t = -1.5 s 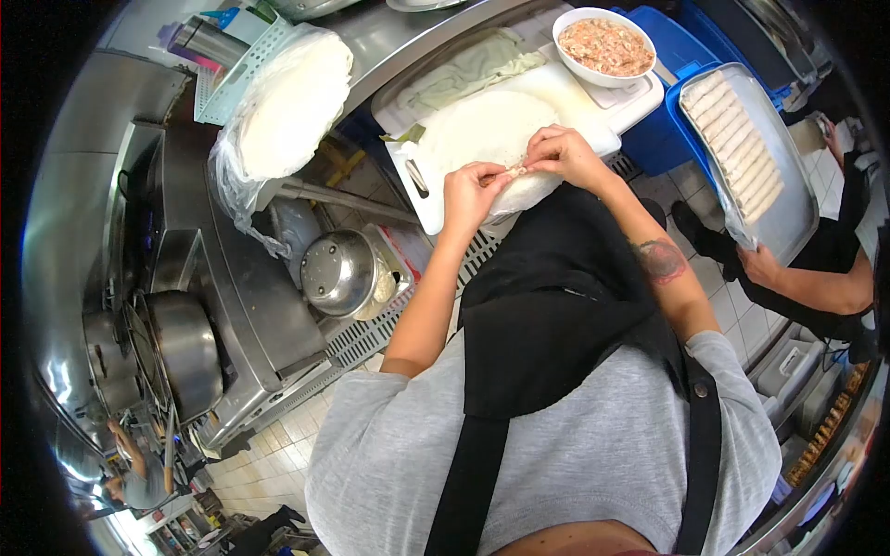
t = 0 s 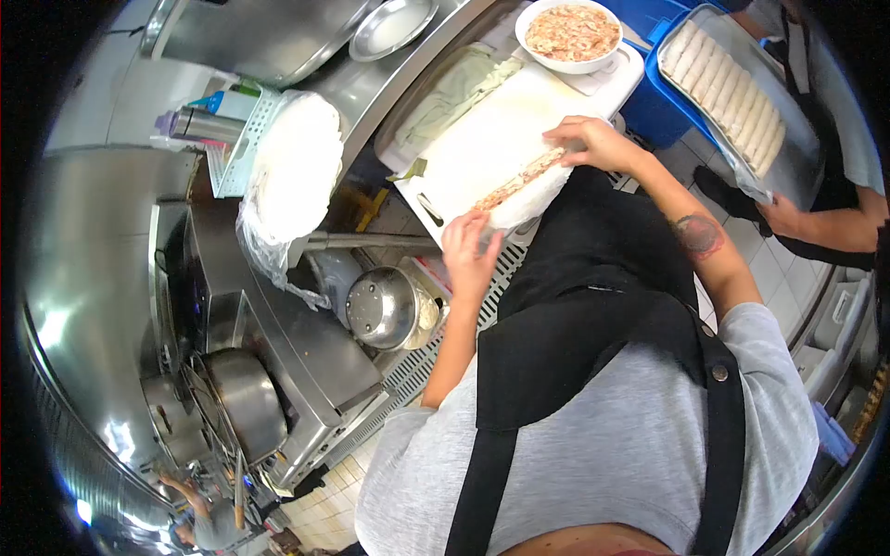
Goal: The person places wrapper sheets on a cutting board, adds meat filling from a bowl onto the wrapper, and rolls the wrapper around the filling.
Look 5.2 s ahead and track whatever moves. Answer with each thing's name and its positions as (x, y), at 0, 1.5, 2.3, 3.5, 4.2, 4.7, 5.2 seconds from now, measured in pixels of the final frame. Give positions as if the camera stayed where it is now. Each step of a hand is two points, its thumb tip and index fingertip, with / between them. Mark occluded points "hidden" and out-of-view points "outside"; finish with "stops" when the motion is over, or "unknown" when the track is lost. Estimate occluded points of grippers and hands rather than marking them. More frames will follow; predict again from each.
left hand: (498, 235)/(487, 217) (498, 235)/(493, 228) (499, 231)/(489, 226) (479, 212)/(471, 203) (472, 224)/(462, 209) (517, 230)/(519, 213) (508, 215)/(504, 213)
right hand: (563, 162)/(553, 143) (541, 57)/(544, 52) (482, 206)/(479, 200) (487, 213)/(477, 202) (479, 221)/(473, 206) (539, 176)/(534, 164) (564, 190)/(547, 171)

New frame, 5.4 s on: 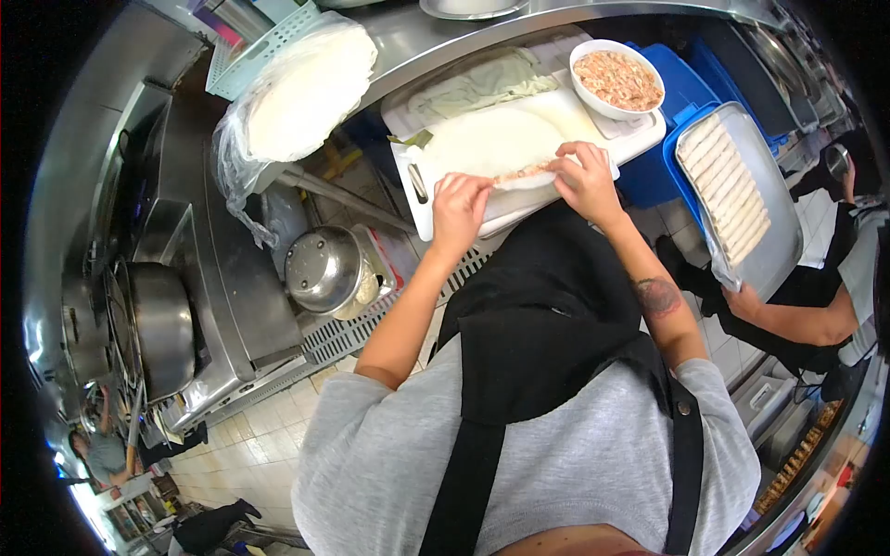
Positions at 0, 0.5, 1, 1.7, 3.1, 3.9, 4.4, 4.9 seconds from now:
left hand: (488, 191)/(486, 186) (472, 146)/(474, 145) (481, 145)/(490, 140) (480, 144)/(490, 138) (511, 141)/(520, 139) (505, 165)/(507, 160) (524, 192)/(526, 177) (489, 199)/(488, 184)
right hand: (559, 178)/(553, 167) (505, 182)/(494, 172) (482, 197)/(475, 181) (469, 207)/(461, 189) (502, 197)/(500, 181) (545, 187)/(543, 174) stops

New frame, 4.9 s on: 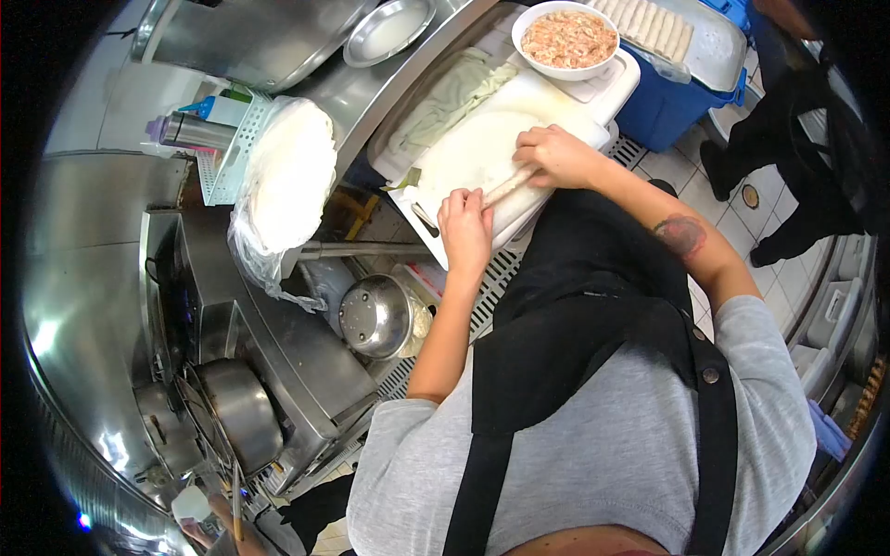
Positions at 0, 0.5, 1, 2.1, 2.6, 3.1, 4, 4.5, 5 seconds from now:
left hand: (490, 210)/(482, 197) (492, 215)/(487, 204) (484, 213)/(477, 202) (481, 207)/(479, 193) (479, 216)/(470, 198) (476, 214)/(471, 199) (474, 216)/(471, 199) (470, 211)/(464, 200) (462, 201)/(458, 191)
right hand: (532, 181)/(525, 168) (533, 184)/(529, 173) (541, 172)/(532, 156) (528, 174)/(519, 162) (529, 178)/(510, 161) (545, 163)/(537, 151) (542, 160)/(536, 151) (542, 153)/(539, 144) (531, 149)/(525, 143)

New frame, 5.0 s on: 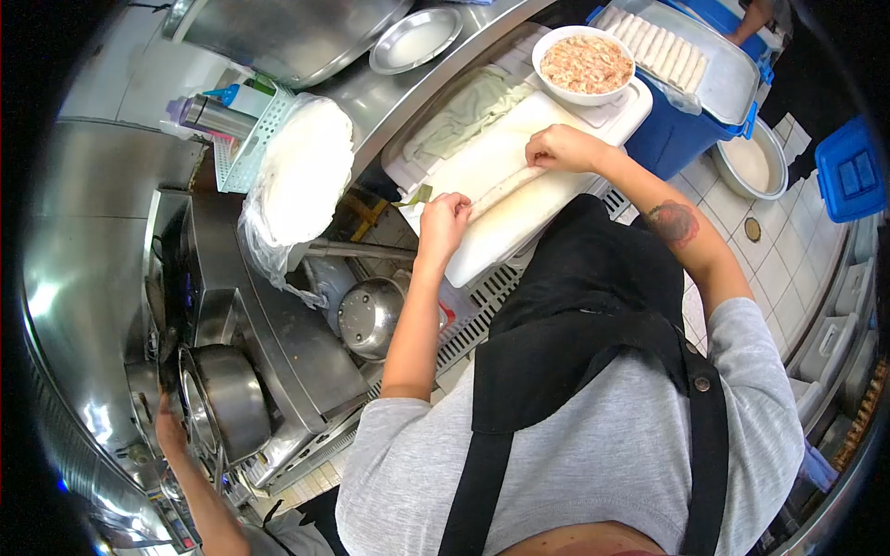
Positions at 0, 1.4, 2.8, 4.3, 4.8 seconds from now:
white spring roll wrapper with meat filling: (499, 188) (489, 184) (492, 169) (472, 164) (474, 150)
left hand: (470, 214)/(467, 203) (469, 213)/(464, 200) (460, 206)/(450, 196) (443, 180)/(442, 181) (462, 162)/(463, 155)
right hand: (541, 169)/(535, 163) (523, 179)/(511, 170) (535, 156)/(527, 141) (501, 141)/(493, 140) (494, 148)/(480, 141)

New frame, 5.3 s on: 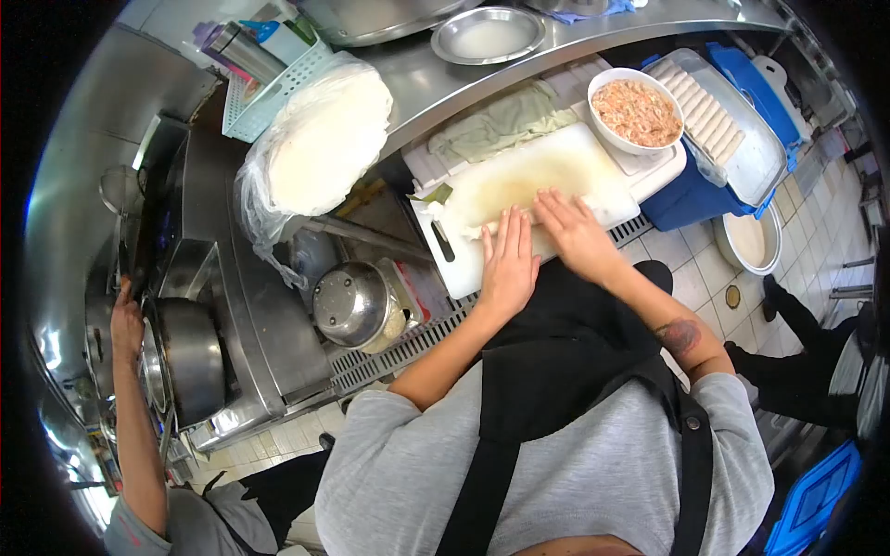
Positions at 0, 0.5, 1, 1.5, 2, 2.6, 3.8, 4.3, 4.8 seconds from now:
white spring roll wrapper with meat filling: (530, 218) (518, 185) (524, 190) (533, 223) (581, 195) (590, 197) (623, 203) (592, 178) (595, 186)
left hand: (535, 257)/(525, 214) (535, 223)/(507, 164) (539, 220)/(511, 172) (532, 247)/(528, 210) (567, 217)/(566, 201) (609, 196)/(608, 196) (643, 213)/(639, 208) (523, 120)/(571, 124) (620, 204)/(614, 201)
right hand: (551, 234)/(538, 205) (516, 199)/(513, 158) (522, 215)/(519, 166) (556, 249)/(541, 212) (604, 201)/(605, 177) (596, 193)/(596, 182) (631, 203)/(637, 187) (623, 245)/(612, 170) (628, 191)/(616, 149)

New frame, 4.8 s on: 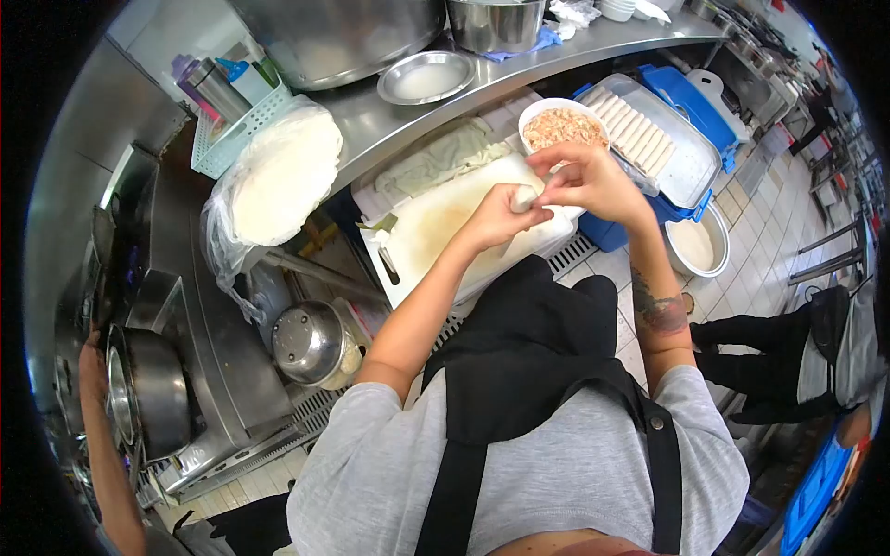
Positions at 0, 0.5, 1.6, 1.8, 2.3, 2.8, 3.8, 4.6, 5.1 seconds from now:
white spring roll wrapper with meat filling: (521, 203) (526, 207) (531, 207) (530, 209) (534, 208) (640, 172) (667, 169) stops
left hand: (546, 215)/(541, 214) (547, 214)/(549, 214) (562, 219)/(562, 215) (561, 219)/(559, 217) (565, 216)/(555, 220) (596, 189)/(574, 140) (540, 242)/(543, 229) (456, 204)/(451, 186) (315, 171)/(304, 152)
right hand: (547, 199)/(534, 165) (532, 199)/(528, 193) (527, 205)/(538, 194) (542, 202)/(535, 187) (550, 195)/(532, 173) (636, 167)/(632, 164) (678, 165)/(678, 157) (663, 256)/(672, 241) (675, 272)/(681, 262)

